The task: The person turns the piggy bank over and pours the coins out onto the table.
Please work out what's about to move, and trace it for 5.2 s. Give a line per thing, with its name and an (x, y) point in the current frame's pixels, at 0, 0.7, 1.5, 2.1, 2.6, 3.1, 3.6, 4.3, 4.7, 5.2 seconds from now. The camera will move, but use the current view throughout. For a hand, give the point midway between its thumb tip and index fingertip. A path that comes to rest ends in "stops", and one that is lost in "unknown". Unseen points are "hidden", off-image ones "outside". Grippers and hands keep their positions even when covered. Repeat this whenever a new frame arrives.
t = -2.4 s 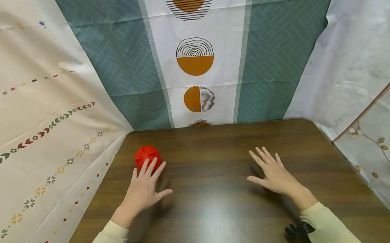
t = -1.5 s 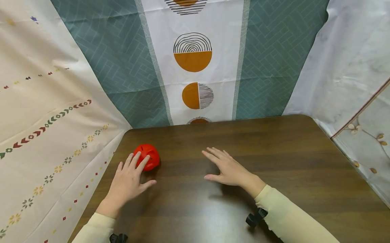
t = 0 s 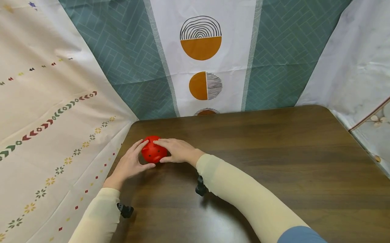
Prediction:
red piggy bank: (154, 150) (156, 150) (165, 151) (173, 152) (187, 152) (204, 152) (221, 151) stops
left hand: (149, 153) (153, 152) (162, 153) (171, 153) (184, 154) (202, 154) (220, 153) (223, 152) stops
right hand: (155, 153) (157, 152) (165, 152) (174, 152) (189, 153) (207, 154) (225, 154) (229, 153) stops

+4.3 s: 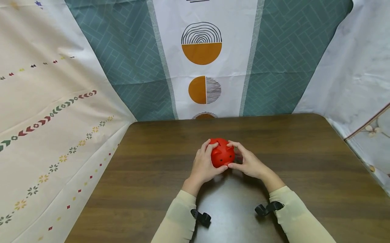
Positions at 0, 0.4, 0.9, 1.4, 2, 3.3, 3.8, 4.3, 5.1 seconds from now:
left hand: (220, 155) (220, 156) (220, 156) (219, 154) (217, 150) (216, 145) (216, 145) (219, 147) (222, 153)
right hand: (226, 156) (226, 156) (225, 156) (225, 154) (224, 149) (225, 145) (223, 148) (225, 148) (227, 146)

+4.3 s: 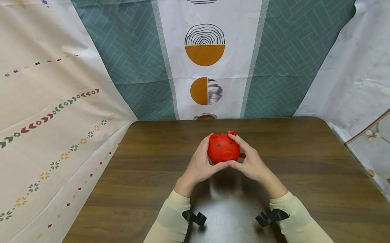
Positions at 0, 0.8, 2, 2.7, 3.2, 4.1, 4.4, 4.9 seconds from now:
left hand: (220, 148) (224, 154) (219, 147) (220, 146) (226, 155) stops
right hand: (226, 149) (228, 147) stops

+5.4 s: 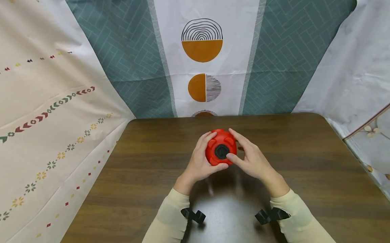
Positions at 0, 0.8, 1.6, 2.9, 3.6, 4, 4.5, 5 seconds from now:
round black piggy bank plug: (222, 152) (224, 151) (224, 152) (226, 157) (224, 154) (225, 154) (227, 156) (227, 158)
left hand: (221, 149) (223, 149) (224, 149) (226, 154) (224, 152) (224, 151) (226, 154) (227, 155)
right hand: (226, 144) (224, 153) (223, 152) (224, 157) (223, 155) (224, 155) (225, 158) (225, 159)

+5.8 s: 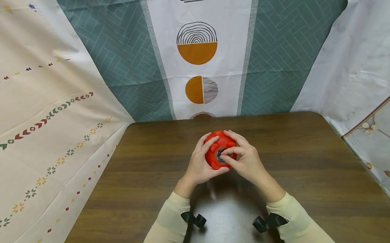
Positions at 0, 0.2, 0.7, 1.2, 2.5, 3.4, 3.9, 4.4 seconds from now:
red piggy bank: (221, 150) (220, 150) (220, 150) (219, 149) (213, 147) hidden hidden (214, 147)
round black piggy bank plug: (224, 156) (223, 156) (223, 156) (222, 155) (263, 149) (279, 157) (277, 158) (276, 164)
right hand: (220, 156) (220, 157) (220, 157) (221, 156) (262, 150) (278, 159) (275, 160) (273, 165)

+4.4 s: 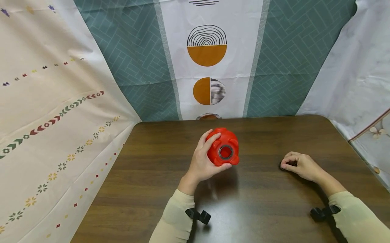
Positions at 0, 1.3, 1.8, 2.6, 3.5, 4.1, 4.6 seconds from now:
red piggy bank: (223, 147) (226, 149) (229, 151) (231, 151) (230, 150) stops
right hand: (280, 167) (244, 145) (233, 145) stops

